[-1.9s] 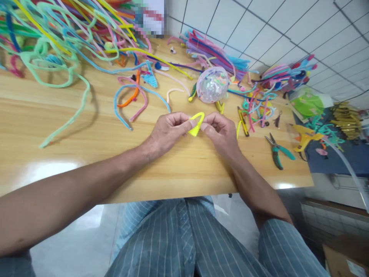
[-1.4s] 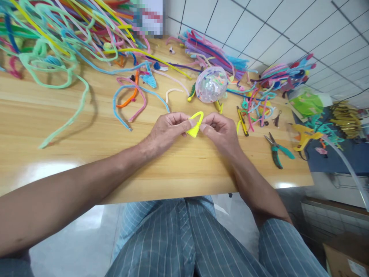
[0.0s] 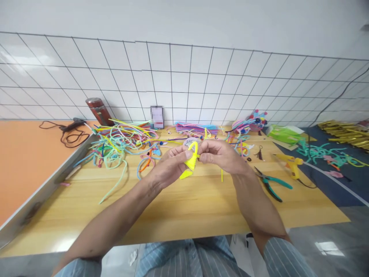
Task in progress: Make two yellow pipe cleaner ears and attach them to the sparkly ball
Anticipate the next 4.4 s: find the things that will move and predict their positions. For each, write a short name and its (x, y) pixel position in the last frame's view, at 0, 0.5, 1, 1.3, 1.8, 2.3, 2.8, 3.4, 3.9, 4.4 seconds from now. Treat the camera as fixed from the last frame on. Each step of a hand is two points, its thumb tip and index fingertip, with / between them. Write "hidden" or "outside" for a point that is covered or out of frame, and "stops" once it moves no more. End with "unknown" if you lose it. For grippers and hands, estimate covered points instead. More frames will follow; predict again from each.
yellow pipe cleaner with partly woven ear: (193, 156) (193, 159) (194, 161) (193, 154) (193, 146) (190, 145) (190, 147) (190, 148) (190, 148) (186, 145)
left hand: (195, 151)/(189, 160) (196, 154)/(194, 160) (196, 157)/(195, 163) (194, 147)/(194, 150) (195, 149)/(193, 149) (194, 148)/(191, 148) (192, 146)/(190, 151) (188, 145)/(189, 151) (190, 145)/(188, 152) (196, 150)/(190, 147)
right hand: (196, 160)/(197, 157) (194, 160)/(189, 149) (194, 159)/(195, 157) (191, 154)/(199, 153) (189, 148)/(195, 148) (192, 148)/(197, 151) stops

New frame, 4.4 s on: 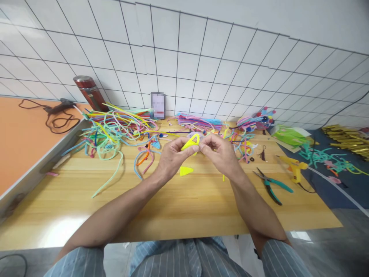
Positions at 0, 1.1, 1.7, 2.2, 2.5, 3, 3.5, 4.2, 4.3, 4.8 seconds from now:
left hand: (205, 150)/(197, 146) (202, 145)/(195, 147) (198, 141)/(196, 147) (197, 140)/(194, 146) (197, 141)/(192, 142) (195, 141)/(190, 145) (195, 148)/(192, 151) (200, 148)/(195, 147) stops
right hand: (200, 146)/(202, 149) (196, 147)/(197, 146) (199, 145)/(201, 148) (198, 146)/(200, 147) (198, 147)/(199, 142) (196, 148)/(192, 147) (199, 145)/(195, 143) (197, 142)/(198, 143) (197, 142)/(198, 143) (195, 143)/(195, 143)

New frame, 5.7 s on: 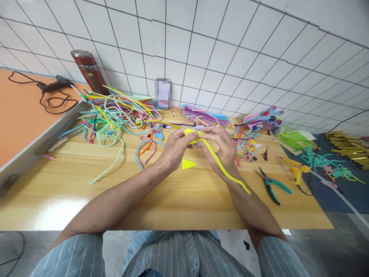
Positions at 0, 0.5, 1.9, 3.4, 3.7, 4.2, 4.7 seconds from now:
yellow pipe cleaner with partly woven ear: (193, 134) (195, 136) (194, 134) (199, 139) (199, 139) (197, 137) (195, 136)
left hand: (201, 134)/(197, 138) (203, 129)/(198, 136) (199, 124)/(193, 136) (205, 133)/(198, 141) (206, 134)/(200, 139) (201, 131)/(197, 133) (197, 131)/(196, 130)
right hand: (201, 141)/(197, 138) (203, 141)/(200, 138) (194, 141)/(199, 145) (201, 139)/(205, 143) (202, 138)/(207, 142) (206, 136)/(207, 137) (196, 139)/(199, 131)

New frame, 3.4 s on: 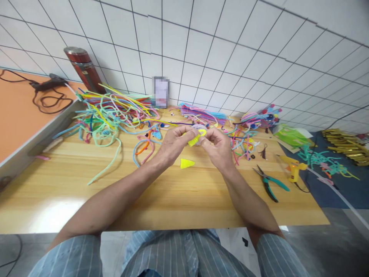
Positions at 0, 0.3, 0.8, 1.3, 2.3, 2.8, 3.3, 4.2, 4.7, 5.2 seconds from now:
left hand: (202, 131)/(196, 140) (204, 133)/(198, 138) (198, 130)/(195, 131) (195, 129)/(193, 129) (205, 140)/(200, 140) (203, 132)/(198, 137) (205, 133)/(200, 139) (209, 141)/(202, 143) (209, 141)/(200, 144) (204, 137)/(198, 142)
right hand: (199, 138)/(202, 142) (199, 137)/(205, 141) (204, 135)/(205, 136) (194, 138)/(197, 130) (201, 132)/(203, 137) (199, 133)/(202, 129) (196, 135)/(200, 130) (205, 133)/(208, 137) (203, 132)/(209, 136) (205, 133)/(204, 133)

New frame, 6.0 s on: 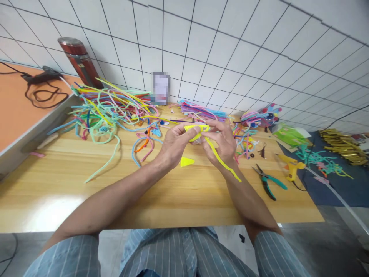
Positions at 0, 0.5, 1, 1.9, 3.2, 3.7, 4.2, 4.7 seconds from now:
yellow pipe cleaner with partly woven ear: (196, 132) (176, 113) (170, 103) (199, 132) stops
left hand: (204, 127)/(200, 132) (185, 110)/(181, 116) (176, 98)/(172, 102) (215, 138)/(204, 135) (206, 130)/(199, 132) (207, 129)/(199, 134) (207, 132)/(200, 133) (205, 129)/(197, 134)
right hand: (202, 138)/(197, 135) (209, 142)/(207, 142) unknown

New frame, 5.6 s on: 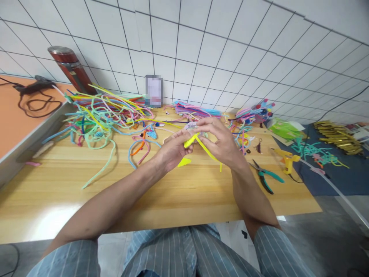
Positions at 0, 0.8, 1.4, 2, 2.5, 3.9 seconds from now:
yellow pipe cleaner with partly woven ear: (192, 140) (191, 136) (191, 137) (185, 132) (187, 132) (171, 116)
left hand: (197, 133)/(191, 135) (203, 139)/(197, 138) (201, 139)/(194, 140) (195, 130)/(190, 131) (194, 128)/(190, 130) (181, 114)/(175, 115)
right hand: (199, 135)/(194, 134) (197, 134)/(197, 130) (196, 132)/(196, 134) (194, 137)/(192, 139) (194, 138)/(191, 140) (239, 117)/(238, 125)

